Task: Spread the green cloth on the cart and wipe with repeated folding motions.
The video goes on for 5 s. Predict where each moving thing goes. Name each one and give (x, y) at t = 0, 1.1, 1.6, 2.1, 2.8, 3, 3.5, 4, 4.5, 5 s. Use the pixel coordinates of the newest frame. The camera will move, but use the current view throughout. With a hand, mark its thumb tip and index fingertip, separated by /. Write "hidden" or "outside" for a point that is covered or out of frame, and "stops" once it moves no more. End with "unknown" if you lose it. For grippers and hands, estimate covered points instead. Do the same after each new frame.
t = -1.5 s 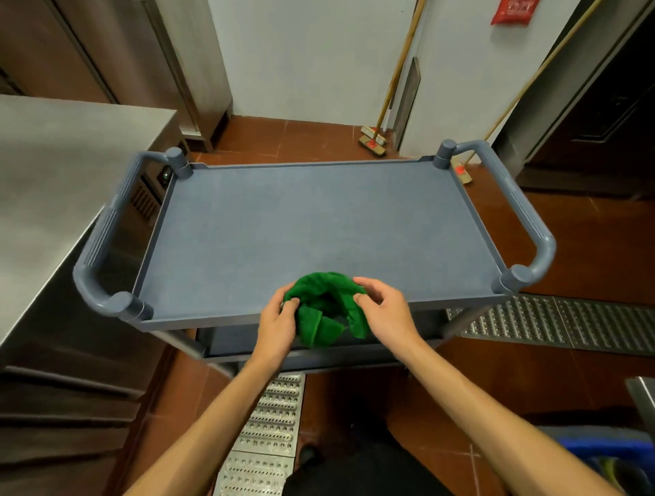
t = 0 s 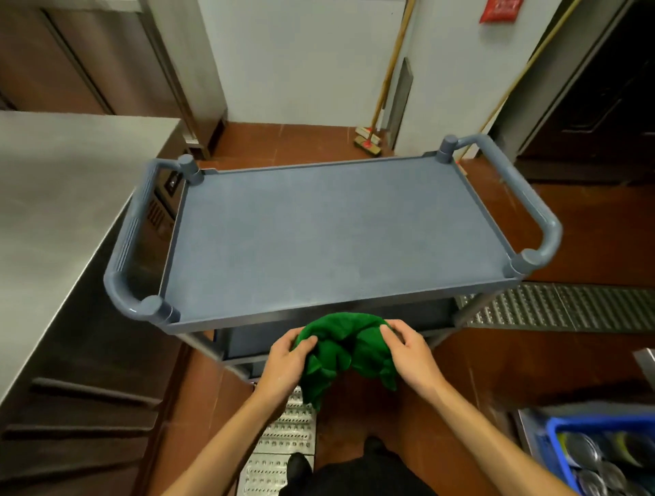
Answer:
green cloth: (346, 348) (451, 251) (432, 257) (429, 256) (406, 263) (384, 266) (327, 272) (286, 279) (263, 281) (274, 283)
left hand: (314, 339)/(318, 332) (376, 277)/(385, 265) (330, 295)/(328, 288) (298, 309)/(294, 301) (293, 312)/(273, 292) (294, 310)/(270, 284) (291, 310)/(259, 267) (285, 312)/(252, 259) (261, 309)/(231, 267) (269, 304)/(260, 279)
right hand: (382, 327)/(375, 327) (460, 246)/(458, 233) (415, 280)/(435, 259) (419, 276)/(434, 263) (394, 279)/(406, 270) (371, 283)/(384, 273) (311, 290)/(325, 280) (275, 290)/(282, 284) (257, 293)/(258, 284) (273, 298)/(274, 283)

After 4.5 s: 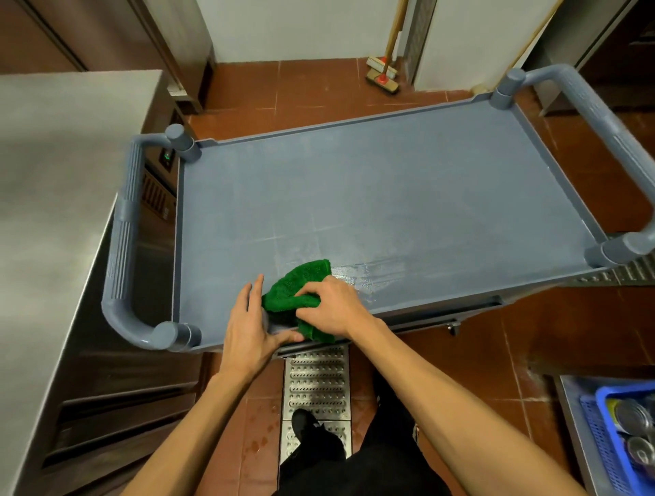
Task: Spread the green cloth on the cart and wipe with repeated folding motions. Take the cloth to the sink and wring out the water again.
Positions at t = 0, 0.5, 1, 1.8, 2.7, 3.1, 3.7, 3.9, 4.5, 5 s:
green cloth: (302, 292) (315, 293) (395, 277) (488, 262) (406, 285) (273, 462) outside hidden hidden hidden
left hand: (306, 333)/(260, 277) (312, 322)/(297, 289) (391, 309)/(375, 271) (456, 285)/(426, 254) (362, 274)/(391, 260) (179, 467)/(257, 387) unknown
right hand: (298, 311)/(295, 296) (317, 314)/(314, 292) (403, 294)/(399, 272) (491, 262)/(490, 248) (430, 246)/(411, 251) outside/(253, 440) unknown

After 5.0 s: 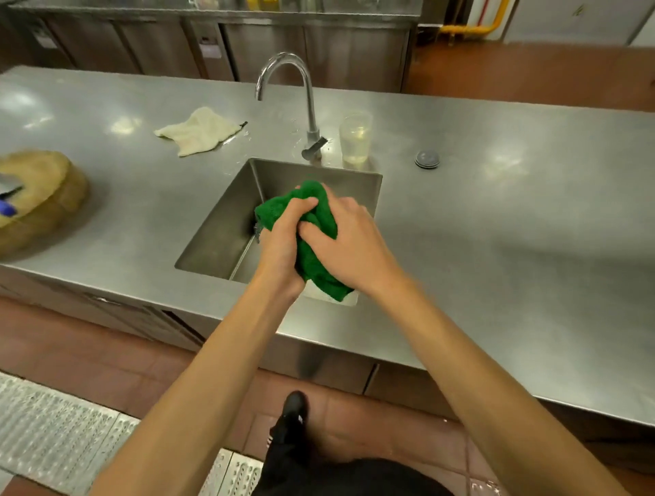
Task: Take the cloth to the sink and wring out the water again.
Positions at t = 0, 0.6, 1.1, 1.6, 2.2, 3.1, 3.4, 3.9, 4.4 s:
green cloth: (311, 231) (288, 146) (291, 141) (275, 161) (277, 155) (269, 135) (288, 151) (346, 187) (548, 325)
left hand: (318, 206)/(318, 203) (300, 128)/(305, 137) (296, 143)/(293, 136) (293, 140)/(298, 151) (286, 156)/(289, 148) (272, 133)/(279, 120) (298, 136)/(311, 130) (354, 165)/(364, 156) (586, 328)/(617, 289)
right hand: (299, 221)/(309, 193) (289, 182)/(318, 125) (290, 178)/(293, 167) (295, 197)/(298, 152) (275, 185)/(280, 183) (262, 177)/(265, 166) (268, 172)/(276, 173) (340, 197)/(355, 191) (577, 371)/(588, 348)

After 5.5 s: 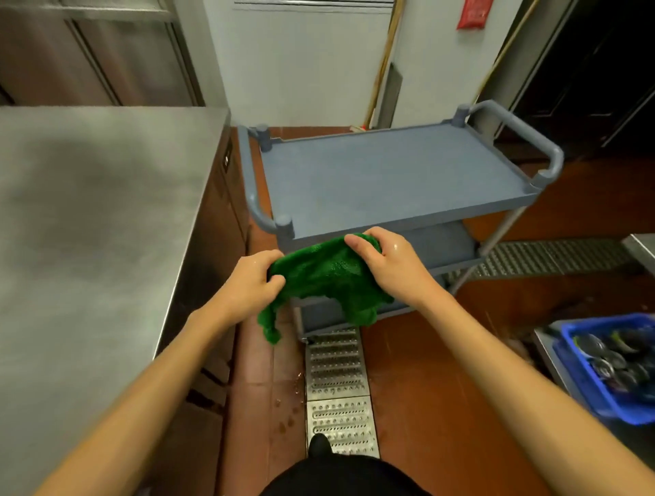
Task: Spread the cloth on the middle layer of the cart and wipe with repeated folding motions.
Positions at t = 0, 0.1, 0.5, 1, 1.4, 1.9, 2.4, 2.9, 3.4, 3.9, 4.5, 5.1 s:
green cloth: (325, 278) (332, 259) (340, 195) (368, 150) (387, 165) (381, 187) (380, 201) (386, 199) (378, 197) (352, 169) (352, 194) (361, 217)
left hand: (275, 279)/(281, 278) (285, 268)/(294, 259) (297, 190)/(305, 183) (329, 144)/(339, 137) (359, 175)/(367, 172) (371, 199)/(369, 204) (374, 193)/(369, 206) (360, 196)/(359, 193) (353, 207)/(359, 194) (328, 179)/(339, 163) (332, 204)/(343, 192) (344, 221)/(350, 217)
right hand: (349, 235)/(358, 255) (354, 213)/(364, 235) (381, 160)/(380, 160) (406, 129)/(401, 127) (419, 162)/(415, 159) (406, 188)/(398, 192) (400, 204)/(406, 215) (401, 186)/(401, 182) (397, 201)/(387, 196) (370, 167)/(362, 161) (369, 196)/(357, 189) (380, 212)/(370, 215)

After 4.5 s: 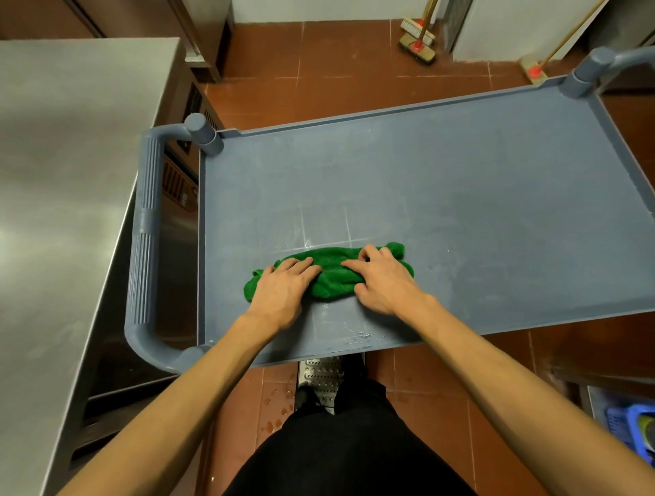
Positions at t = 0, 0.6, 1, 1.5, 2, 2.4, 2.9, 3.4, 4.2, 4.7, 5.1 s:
green cloth: (331, 272) (332, 335) (331, 374) (385, 436) (421, 450) (394, 424) (383, 380) (379, 361) (342, 303) (350, 311) (353, 312)
left hand: (293, 293)/(317, 263) (298, 350)/(316, 326) (285, 382)/(313, 355) (358, 413)/(375, 396) (423, 435)/(415, 411) (385, 435)/(385, 414) (357, 364)/(363, 371) (354, 356)/(362, 346) (310, 296)/(312, 289) (344, 309)/(330, 285) (353, 306)/(347, 297)
right hand: (358, 282)/(342, 257) (364, 336)/(352, 322) (373, 368)/(367, 357) (426, 443)/(426, 399) (473, 435)/(458, 421) (441, 390)/(430, 385) (407, 371)/(409, 366) (396, 351)/(396, 347) (367, 293)/(366, 288) (357, 292)/(354, 287) (364, 293)/(360, 292)

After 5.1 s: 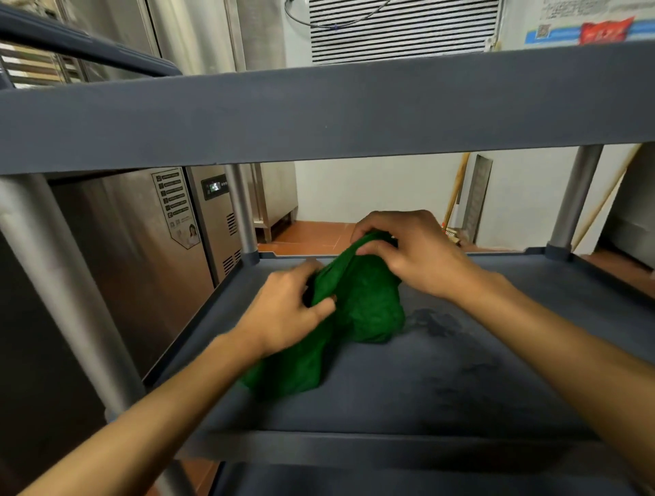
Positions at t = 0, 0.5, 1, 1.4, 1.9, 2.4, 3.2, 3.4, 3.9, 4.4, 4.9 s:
green cloth: (336, 312) (333, 319) (325, 321) (319, 256) (317, 285) (315, 297) (321, 343) (320, 354) (324, 394) (318, 375) (322, 380)
left hand: (338, 298)/(329, 284) (289, 305)/(282, 306) (304, 295)/(295, 294) (263, 209)/(249, 192) (276, 295)/(282, 285) (257, 323)/(268, 308) (243, 387)/(252, 363) (242, 402)/(247, 384) (218, 426)/(233, 410) (221, 336)/(233, 328) (263, 349)/(270, 318)
right hand: (360, 245)/(353, 240) (362, 253)/(355, 236) (395, 295)/(385, 290) (351, 191)/(361, 171) (365, 297)/(358, 288) (369, 317)/(356, 309) (391, 373)/(374, 354) (398, 385)/(380, 364) (422, 406)/(393, 382) (426, 337)/(401, 327) (392, 346)/(384, 321)

